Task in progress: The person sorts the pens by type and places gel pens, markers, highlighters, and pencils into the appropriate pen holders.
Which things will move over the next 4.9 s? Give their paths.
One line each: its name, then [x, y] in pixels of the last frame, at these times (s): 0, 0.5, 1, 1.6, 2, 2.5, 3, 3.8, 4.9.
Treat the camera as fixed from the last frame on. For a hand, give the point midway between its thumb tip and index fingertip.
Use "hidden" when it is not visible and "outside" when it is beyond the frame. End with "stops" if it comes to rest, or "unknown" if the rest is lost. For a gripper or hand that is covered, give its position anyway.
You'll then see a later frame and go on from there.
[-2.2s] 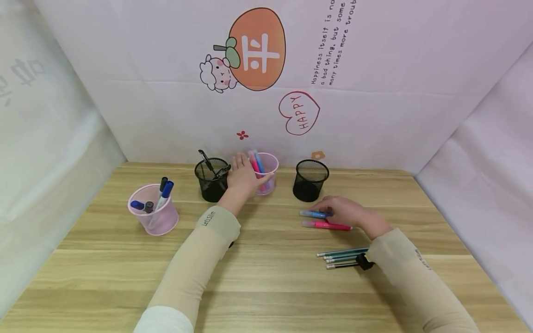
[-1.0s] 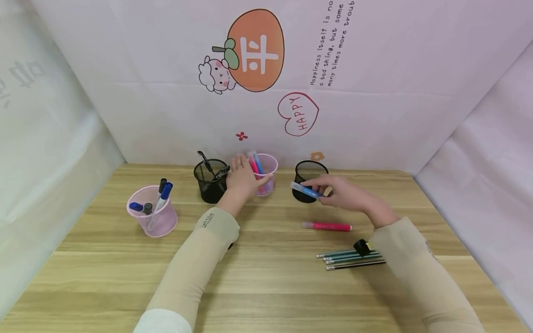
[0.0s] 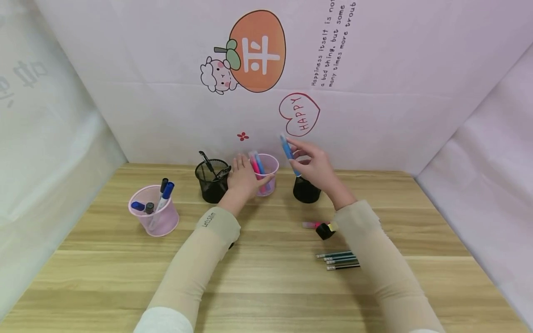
blue highlighter: [289, 154] [281, 147] [273, 154] [264, 167] stops
right hand: [293, 150] [286, 141] [280, 148] [282, 152] [280, 153] [279, 157] [281, 164] [295, 180] [315, 205]

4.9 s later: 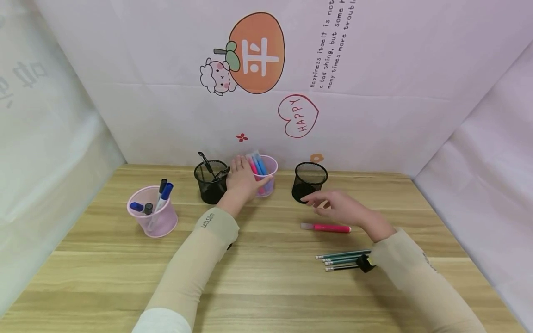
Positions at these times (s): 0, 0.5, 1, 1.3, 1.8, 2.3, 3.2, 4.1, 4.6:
pink highlighter: [326, 228] [326, 228] [324, 227] [322, 227] [322, 226] [322, 224] [314, 202] [296, 174] [288, 166]
right hand: [314, 206] [318, 216] [319, 223] [321, 226] [322, 227] [323, 224] [316, 203] [299, 176] [290, 159]

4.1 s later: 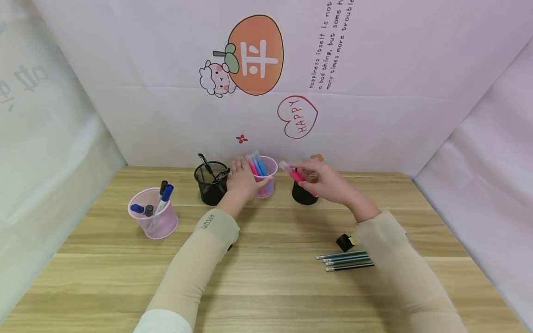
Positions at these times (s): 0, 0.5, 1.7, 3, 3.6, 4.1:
pink highlighter: [296, 175] [288, 166] [271, 157] [259, 173] stops
right hand: [299, 176] [289, 160] [276, 149] [271, 160] [275, 159] [290, 164]

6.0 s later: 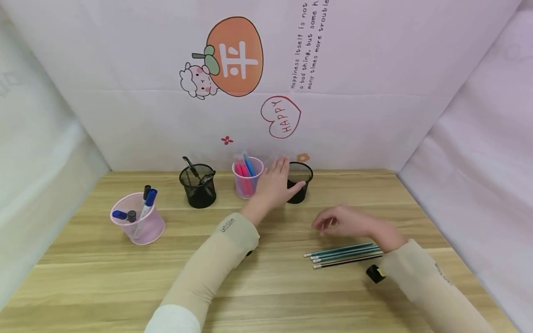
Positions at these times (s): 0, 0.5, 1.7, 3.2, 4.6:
green pencil with eraser: [340, 249] [340, 249] [339, 249] [336, 242] [334, 177]
right hand: [322, 231] [329, 247] [333, 250] [337, 243] [337, 175]

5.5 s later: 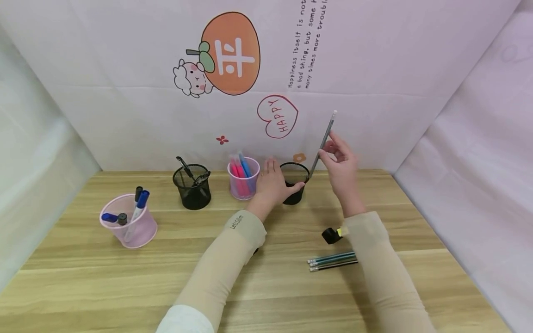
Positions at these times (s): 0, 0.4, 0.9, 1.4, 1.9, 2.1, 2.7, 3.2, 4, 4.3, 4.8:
green pencil with eraser: [321, 147] [312, 151] [307, 157] [301, 166] [294, 166] stops
right hand: [329, 141] [318, 146] [312, 155] [311, 157] [311, 158] [311, 158] [313, 169] [314, 192] [327, 243] [331, 250] [337, 251]

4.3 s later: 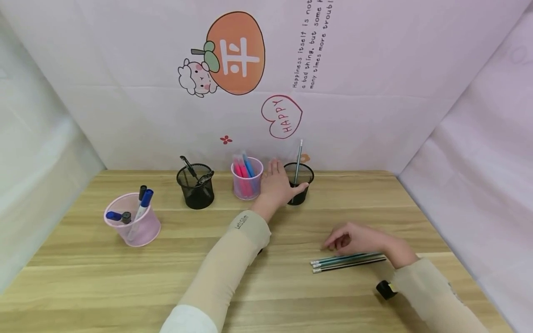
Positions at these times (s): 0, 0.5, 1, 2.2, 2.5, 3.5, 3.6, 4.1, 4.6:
green pencil with eraser: [346, 256] [350, 258] [349, 249] [345, 232] [346, 216] [340, 154] [340, 150] [327, 146] [317, 157]
right hand: [334, 251] [341, 252] [344, 249] [346, 232] [346, 217] [344, 150] [344, 145] [332, 142] [322, 153]

